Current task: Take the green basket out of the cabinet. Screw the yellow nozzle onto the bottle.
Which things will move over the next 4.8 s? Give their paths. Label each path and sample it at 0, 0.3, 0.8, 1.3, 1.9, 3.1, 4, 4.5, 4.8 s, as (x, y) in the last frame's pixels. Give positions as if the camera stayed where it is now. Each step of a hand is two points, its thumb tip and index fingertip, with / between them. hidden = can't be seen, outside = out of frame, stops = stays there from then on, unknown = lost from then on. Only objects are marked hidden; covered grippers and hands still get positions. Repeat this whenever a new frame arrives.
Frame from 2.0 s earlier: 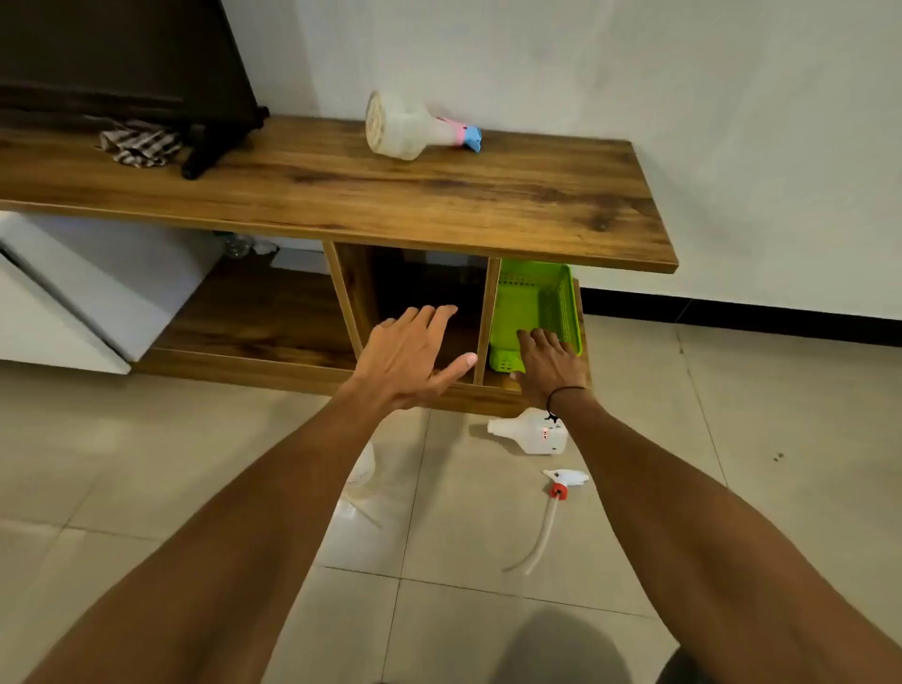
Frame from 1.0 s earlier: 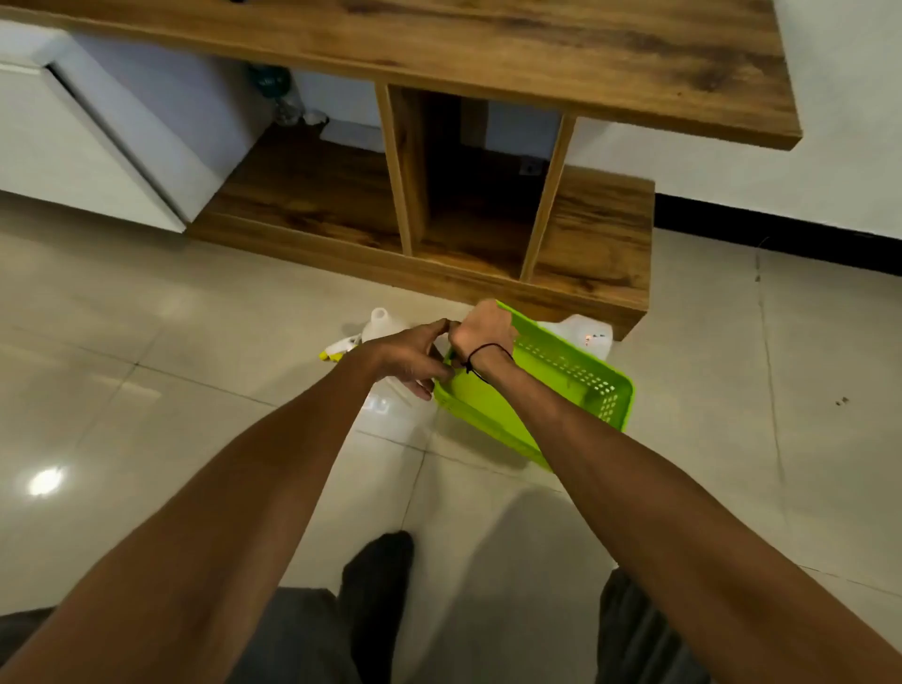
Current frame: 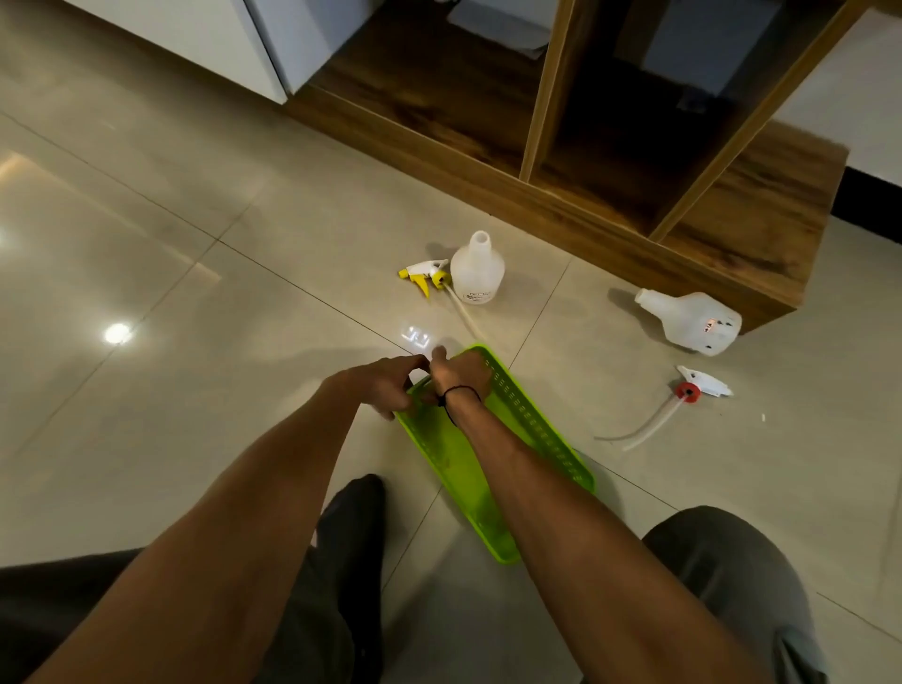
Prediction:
yellow and white spray nozzle: (424, 274) (424, 274) (424, 274) (405, 270) (449, 190) (509, 171) (486, 221) (487, 237) (488, 227)
left hand: (409, 407)/(430, 371) (440, 392)/(446, 364) (424, 345)/(424, 332) (418, 297)/(417, 314) (436, 259)/(438, 259) (492, 266)/(474, 243) (505, 280)/(485, 247) stops
right hand: (438, 348)/(446, 370) (444, 333)/(463, 350) (468, 321)/(474, 305) (449, 306)/(455, 299) (435, 208)/(452, 229) (484, 201)/(499, 195) (475, 257)/(493, 234) (528, 257)/(450, 226) (491, 257)/(517, 220)

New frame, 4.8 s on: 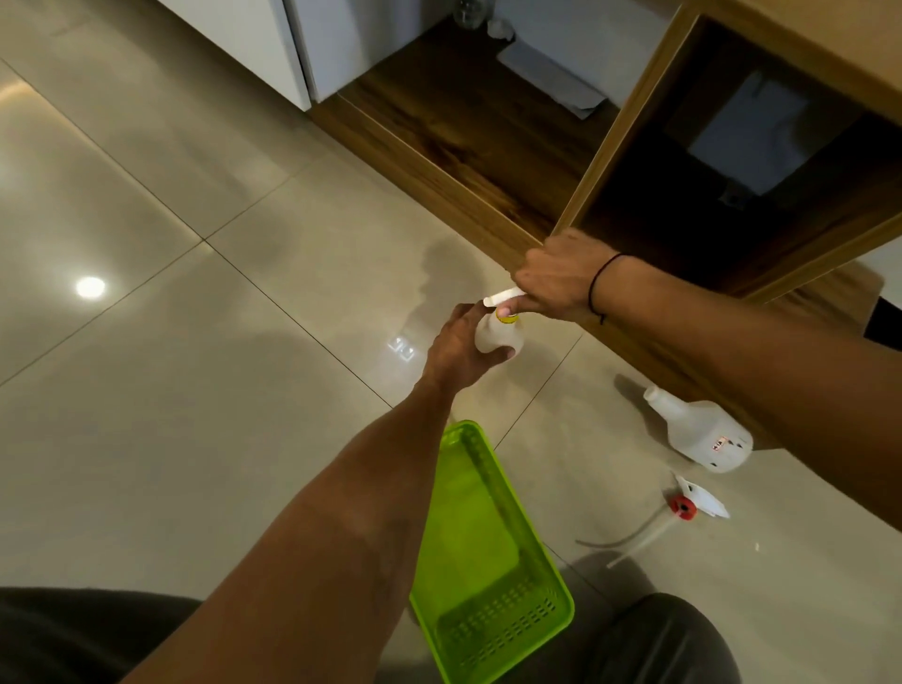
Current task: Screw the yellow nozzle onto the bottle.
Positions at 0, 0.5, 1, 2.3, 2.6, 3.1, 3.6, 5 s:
yellow and white spray nozzle: (506, 300) (516, 303) (488, 311) (513, 297) (512, 301) (497, 300) (507, 304) (510, 301)
right hand: (505, 339)/(539, 297) (566, 284)/(506, 280) (567, 288)/(490, 294) (546, 303)/(501, 271) (509, 298)/(503, 256) (489, 288)/(536, 302) (510, 311)/(494, 260) (508, 294)/(535, 292)

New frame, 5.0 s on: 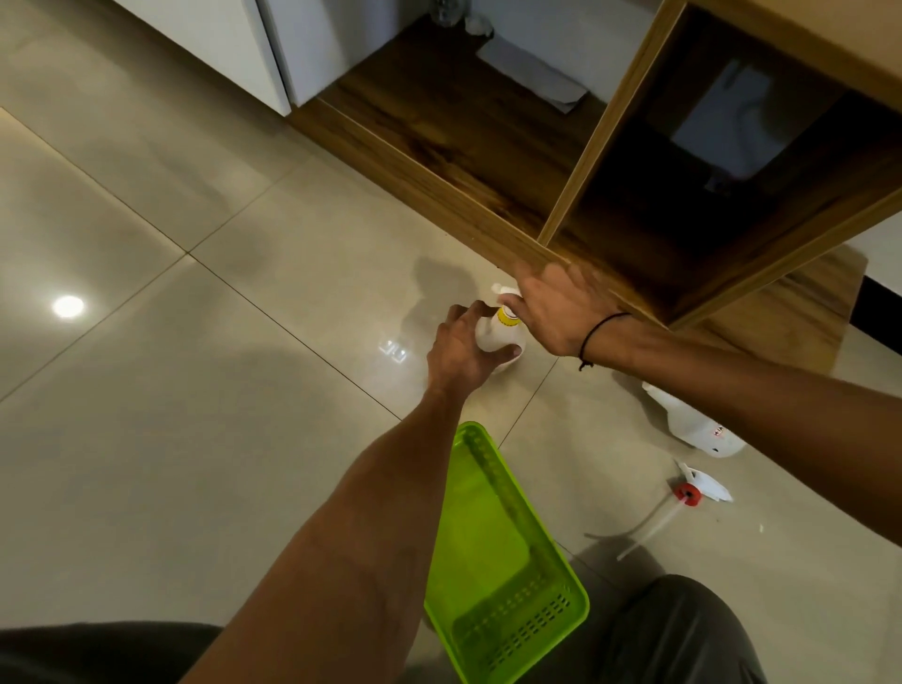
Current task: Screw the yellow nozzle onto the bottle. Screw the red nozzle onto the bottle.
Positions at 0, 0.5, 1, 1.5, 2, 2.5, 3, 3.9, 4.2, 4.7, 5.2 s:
yellow and white spray nozzle: (507, 299) (539, 306) (509, 394) (479, 487) (463, 498) (468, 469) stops
translucent white bottle: (499, 336) (497, 327) (470, 418) (453, 467) (443, 477) (458, 465) stops
red and white spray nozzle: (702, 485) (702, 485) (702, 485) (702, 485) (702, 485) (702, 485) (702, 485) hidden hidden (739, 510) (789, 422)
translucent white bottle: (702, 427) (702, 427) (702, 427) (702, 427) (702, 427) (702, 427) (702, 427) (702, 427) (709, 416) (670, 414) (604, 404)
left hand: (521, 350)/(494, 314) (527, 343)/(506, 305) (513, 443)/(480, 385) (505, 510)/(460, 438) (491, 517)/(447, 437) (410, 481)/(440, 421) (554, 384)/(565, 384) (694, 412)/(651, 413) (705, 387)/(645, 418) (660, 370)/(636, 379) (626, 400)/(609, 375)
right hand: (504, 292)/(531, 288) (537, 258)/(545, 288) (516, 350)/(518, 373) (477, 438)/(492, 429) (451, 449)/(472, 436) (489, 420)/(518, 417) (621, 418)/(634, 414) (688, 472)/(699, 466) (688, 488)/(695, 472) (692, 496)/(694, 472) (766, 425)/(764, 417)

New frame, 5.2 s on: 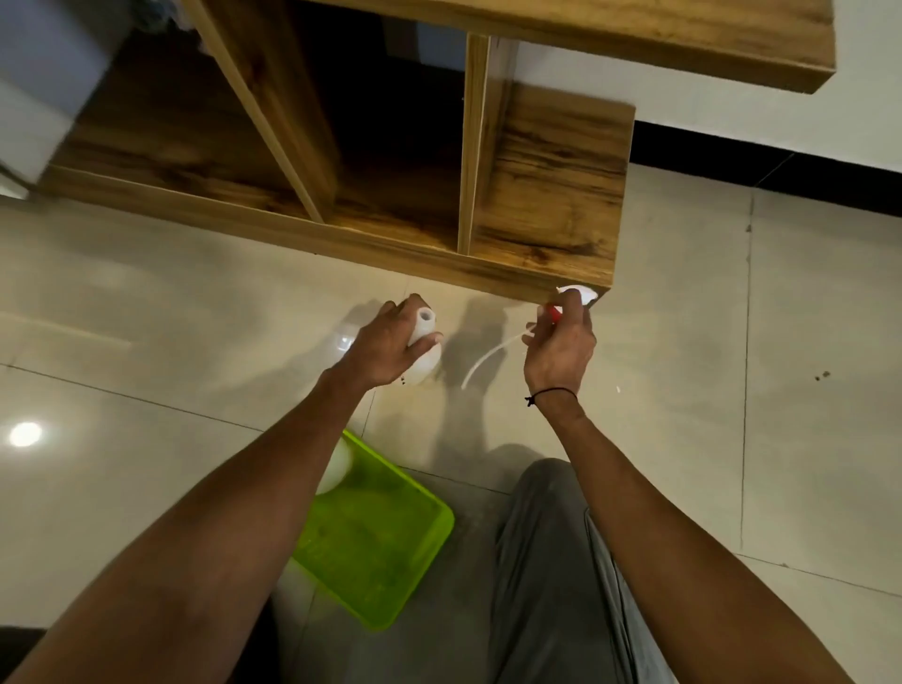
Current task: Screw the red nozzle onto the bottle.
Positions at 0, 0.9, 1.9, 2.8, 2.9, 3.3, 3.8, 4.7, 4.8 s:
red and white spray nozzle: (571, 299) (552, 239) (449, 299) (453, 314) (456, 318) (461, 316) (453, 308) (424, 337) (412, 360)
translucent white bottle: (421, 348) (433, 355) (435, 362) (439, 369) (443, 370) (443, 367) (443, 366) (414, 405) (402, 426)
left hand: (439, 336)/(423, 319) (452, 344)/(431, 325) (453, 342)/(436, 322) (458, 366)/(448, 340) (459, 368)/(451, 338) (468, 392)/(443, 344) (464, 397)/(433, 342) (453, 435)/(396, 370) (449, 454)/(382, 394)
right hand: (553, 310)/(553, 303) (523, 265)/(524, 258) (433, 328)/(454, 298) (436, 351)/(453, 322) (430, 351)/(450, 331) (427, 334)/(467, 338) (438, 338)/(462, 334) (395, 367)/(432, 365) (384, 391)/(423, 388)

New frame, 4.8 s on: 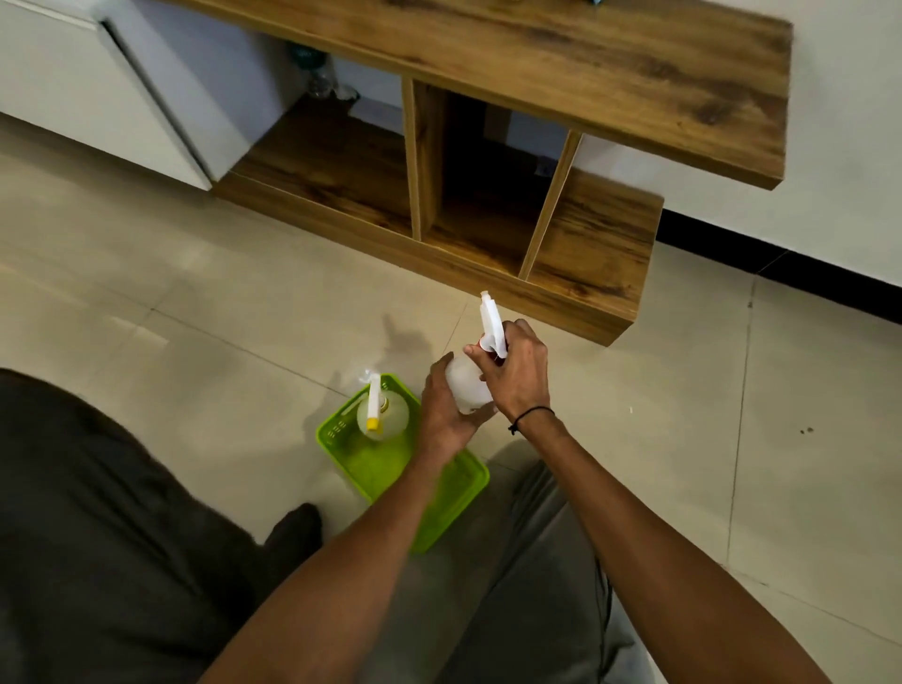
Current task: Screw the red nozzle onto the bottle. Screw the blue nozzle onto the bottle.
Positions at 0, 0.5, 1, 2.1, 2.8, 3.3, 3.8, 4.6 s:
red and white spray nozzle: (492, 326) (419, 402) (409, 429) (417, 432) stops
translucent white bottle: (469, 381) (415, 435) (408, 452) (418, 450) stops
spray bottle with blue and pink nozzle: hidden hidden hidden outside outside outside outside (501, 94)
left hand: (500, 410)/(454, 360) (441, 461)/(405, 451) (428, 470)/(402, 465) (343, 356)/(345, 361) (471, 23)/(462, 32) outside outside (503, 180)/(452, 79)
right hand: (467, 345)/(494, 351) (402, 427)/(423, 422) (400, 452)/(417, 441) (410, 381)/(413, 343) (528, 4)/(535, 10) outside/(562, 8) outside (519, 27)/(525, 30)

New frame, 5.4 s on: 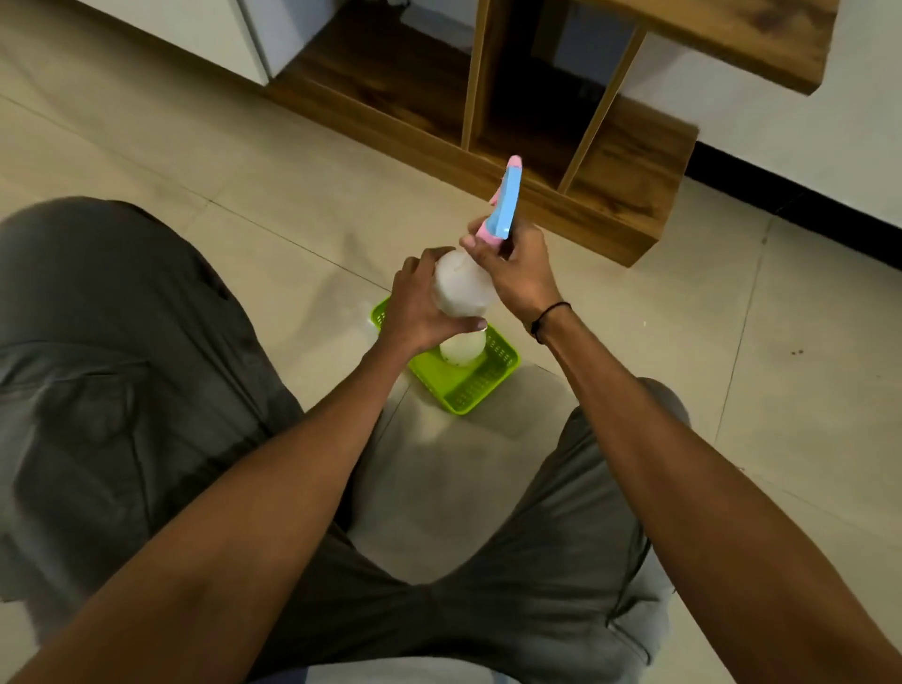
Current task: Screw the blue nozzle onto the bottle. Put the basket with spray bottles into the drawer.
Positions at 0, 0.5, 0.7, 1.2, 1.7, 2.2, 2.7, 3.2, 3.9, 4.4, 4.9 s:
green plastic basket: (448, 355) (448, 355) (448, 355) (448, 355) (448, 355) (444, 337) (441, 319) (388, 181) outside outside outside
yellow and white spray nozzle: (428, 282) (428, 282) (428, 282) (428, 282) (428, 282) (428, 282) (421, 257) (329, 88) outside outside outside
translucent white bottle: (427, 306) (427, 306) (427, 306) (427, 306) (427, 306) (427, 306) (424, 288) (355, 158) outside outside outside
red and white spray nozzle: (467, 308) (467, 308) (467, 308) (467, 308) (467, 308) (467, 308) (460, 284) (398, 96) outside outside outside
translucent white bottle: (462, 346) (462, 346) (462, 346) (462, 346) (462, 346) (462, 346) (455, 315) (408, 179) outside outside outside
spray bottle with blue and pink nozzle: (474, 265) (443, 337) (446, 360) (455, 367) (459, 373) (460, 377) (457, 360) (422, 242) outside outside outside
left hand: (488, 327)/(450, 257) (456, 388)/(436, 323) (460, 403)/(437, 344) (464, 404)/(444, 362) (454, 396)/(440, 369) (418, 354)/(384, 348) (422, 328)/(394, 328) (348, 196)/(324, 206) outside outside outside
right hand: (466, 239)/(476, 235) (431, 328)/(440, 323) (434, 351)/(442, 343) (445, 367)/(452, 349) (458, 381)/(458, 368) (489, 367)/(525, 375) (473, 346)/(471, 353) (440, 216)/(452, 231) outside outside outside

